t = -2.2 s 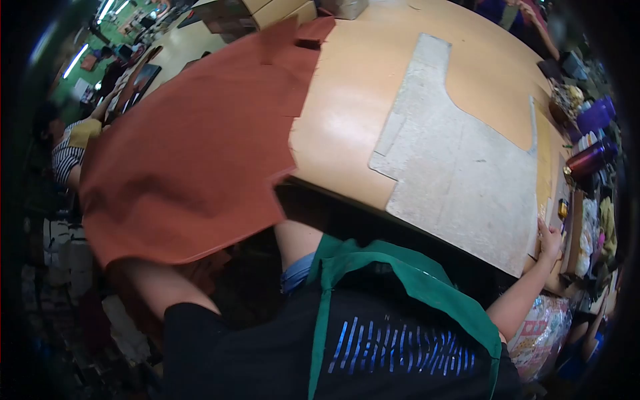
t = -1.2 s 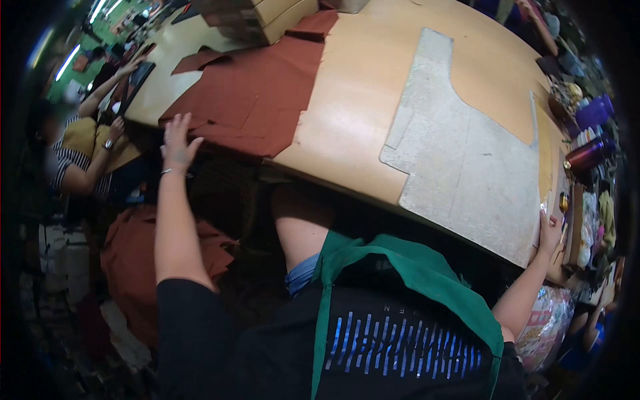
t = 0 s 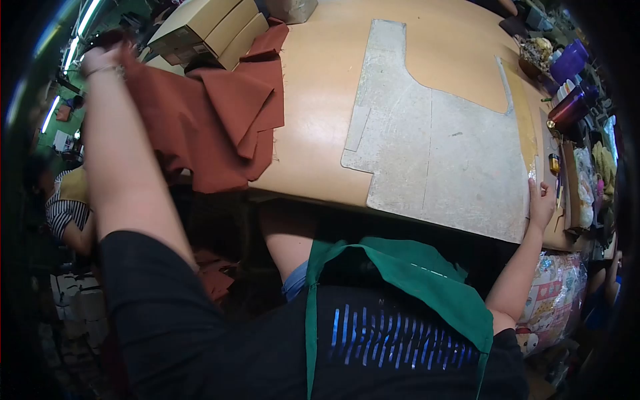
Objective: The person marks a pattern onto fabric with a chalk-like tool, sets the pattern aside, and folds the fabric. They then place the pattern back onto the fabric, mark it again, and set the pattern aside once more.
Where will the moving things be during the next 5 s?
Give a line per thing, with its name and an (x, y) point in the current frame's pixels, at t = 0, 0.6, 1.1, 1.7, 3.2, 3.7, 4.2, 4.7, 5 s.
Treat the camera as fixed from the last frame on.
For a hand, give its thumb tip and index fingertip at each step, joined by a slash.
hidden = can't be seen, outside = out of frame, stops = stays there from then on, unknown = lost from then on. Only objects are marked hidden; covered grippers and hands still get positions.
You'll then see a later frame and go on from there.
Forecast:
rust-red U-necked fabric panel: (185, 120) (136, 88) (463, 40) (450, 43) (449, 37) (426, 168) (418, 168) (487, 127) outside
right hand: (532, 181)/(542, 186) (532, 180)/(542, 185) (525, 130)/(539, 99) (524, 161)/(525, 146) unknown

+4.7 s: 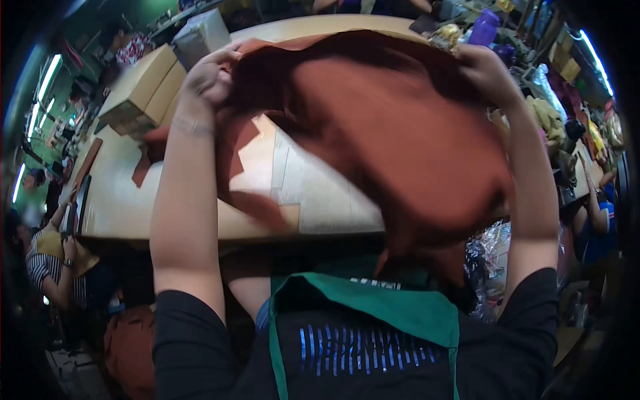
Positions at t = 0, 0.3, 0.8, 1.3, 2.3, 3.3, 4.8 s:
rust-red U-necked fabric panel: (390, 130) outside (355, 86) (347, 146) (343, 168) (337, 166) hidden
crumpled rust-red fabric piece: (232, 140) (232, 140) (232, 140) (196, 131) (178, 151) stops
grey U-shaped pattern template: (315, 195) (315, 195) (315, 195) (315, 195) (315, 195) (315, 195) (293, 76)
left hand: (231, 55)/(240, 46) outside (252, 113)/(233, 97) (222, 155)/(211, 143) (263, 190)/(256, 168) (275, 139)/(271, 125) unknown
right hand: (461, 69)/(454, 61) outside (428, 122)/(424, 121) (402, 210)/(406, 199) (426, 103)/(431, 100) (398, 103)/(401, 100) (451, 143)/(470, 140)

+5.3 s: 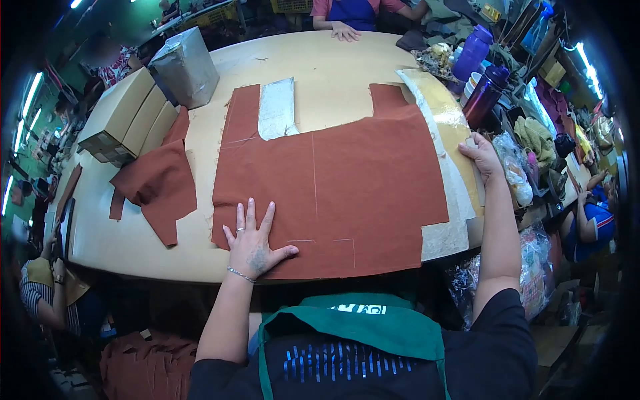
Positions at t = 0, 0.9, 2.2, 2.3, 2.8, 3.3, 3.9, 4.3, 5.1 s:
rust-red U-necked fabric panel: (325, 195) (320, 200) (340, 254) stops
grey U-shaped pattern template: (450, 165) (451, 80) (478, 130) (464, 144) (319, 191) (314, 186) (314, 185) (311, 188) (303, 192)
left hand: (298, 254)/(269, 205) (321, 234)/(303, 191) (301, 209)/(291, 184) (274, 214)/(269, 200) (222, 169)/(220, 155) (229, 167)/(222, 153) (232, 168)/(218, 160) (230, 201)/(217, 186) (222, 221)/(212, 217)
right hand: (459, 145)/(460, 137) (509, 102)/(513, 102) unknown

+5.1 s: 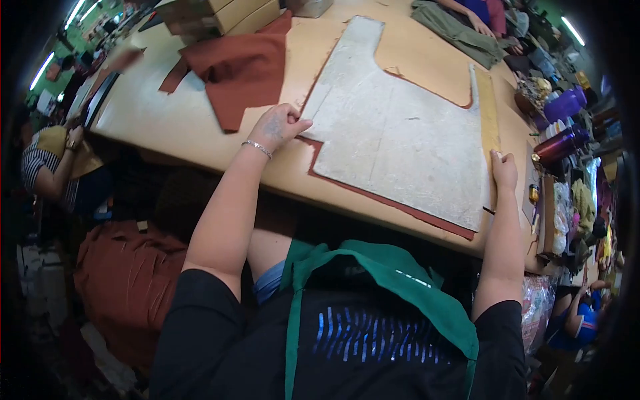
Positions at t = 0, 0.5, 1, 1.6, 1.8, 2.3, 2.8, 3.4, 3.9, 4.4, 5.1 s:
white chalk marker: hidden hidden hidden hidden hidden hidden hidden hidden (516, 191) (347, 130) (310, 130)
left hand: (307, 125)/(294, 118) (318, 117)/(305, 102) (314, 117)/(311, 94) (311, 116)/(307, 92) (310, 116)/(306, 93) (311, 116)/(306, 89) (313, 119)/(306, 96) (315, 122)/(311, 97) (302, 127)/(306, 105) (299, 125)/(295, 95) unknown
right hand: (492, 151)/(502, 162) (493, 168)/(497, 163) (490, 168)/(497, 165) (490, 168)/(498, 161) (491, 168)/(498, 158) (490, 170)/(498, 159) (493, 169)/(498, 160) (492, 169)/(498, 160) (521, 183)/(517, 178) (345, 127)/(339, 131) (305, 131)/(308, 131)

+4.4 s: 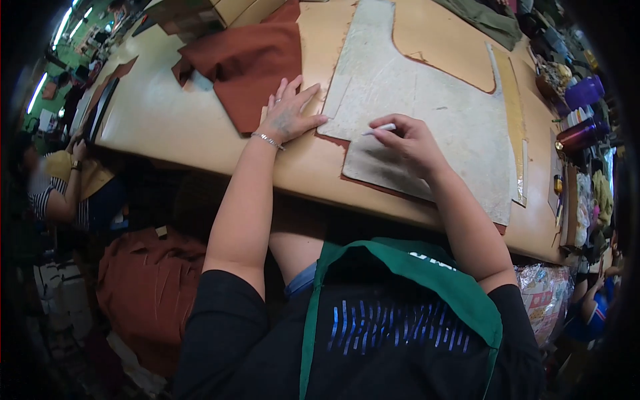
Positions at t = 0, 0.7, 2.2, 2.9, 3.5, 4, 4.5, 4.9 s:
white chalk marker: (382, 129) (340, 129) (507, 223) (532, 205) (505, 155) (493, 152) outside outside
right hand: (380, 127)/(372, 130) (334, 132)/(337, 130) (506, 222)/(507, 223) (532, 202)/(528, 203) (507, 151)/(503, 157) (496, 147)/(493, 152) outside outside

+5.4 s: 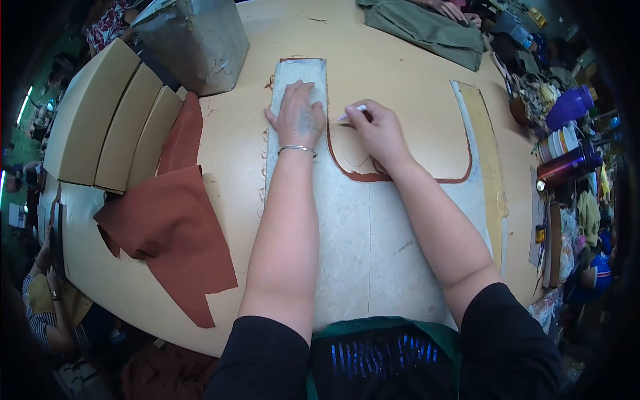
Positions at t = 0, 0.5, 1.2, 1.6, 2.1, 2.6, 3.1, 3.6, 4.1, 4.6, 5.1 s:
rust-red U-necked fabric panel: (368, 177) (368, 177) (368, 177) (368, 177) (368, 177) (412, 171) (413, 176) stops
grey U-shaped pattern template: (390, 255) (390, 255) (390, 255) (390, 255) (409, 262) (416, 248) (413, 249) (412, 247) (391, 249) stops
white chalk marker: (352, 112) (338, 87) (448, 177) (462, 177) (507, 169) (509, 168) (502, 168) (502, 168) (487, 163) (393, 166) (474, 163)
left hand: (317, 109)/(310, 88) (316, 110)/(295, 89) (315, 110)/(295, 89) (324, 114)/(321, 98) (439, 213)/(444, 189) (466, 131)/(461, 116) (458, 115)/(454, 99) (455, 100)/(453, 84) (482, 243)/(484, 207) stops
right hand: (350, 108)/(350, 115) (330, 90)/(335, 92) (445, 178)/(446, 179) (458, 179)/(458, 178) (510, 170)/(505, 170) (502, 167)/(503, 169) (498, 168)/(501, 164) (499, 169)/(501, 165) (486, 162)/(477, 160) (390, 168)/(387, 172) (472, 158)/(473, 164)

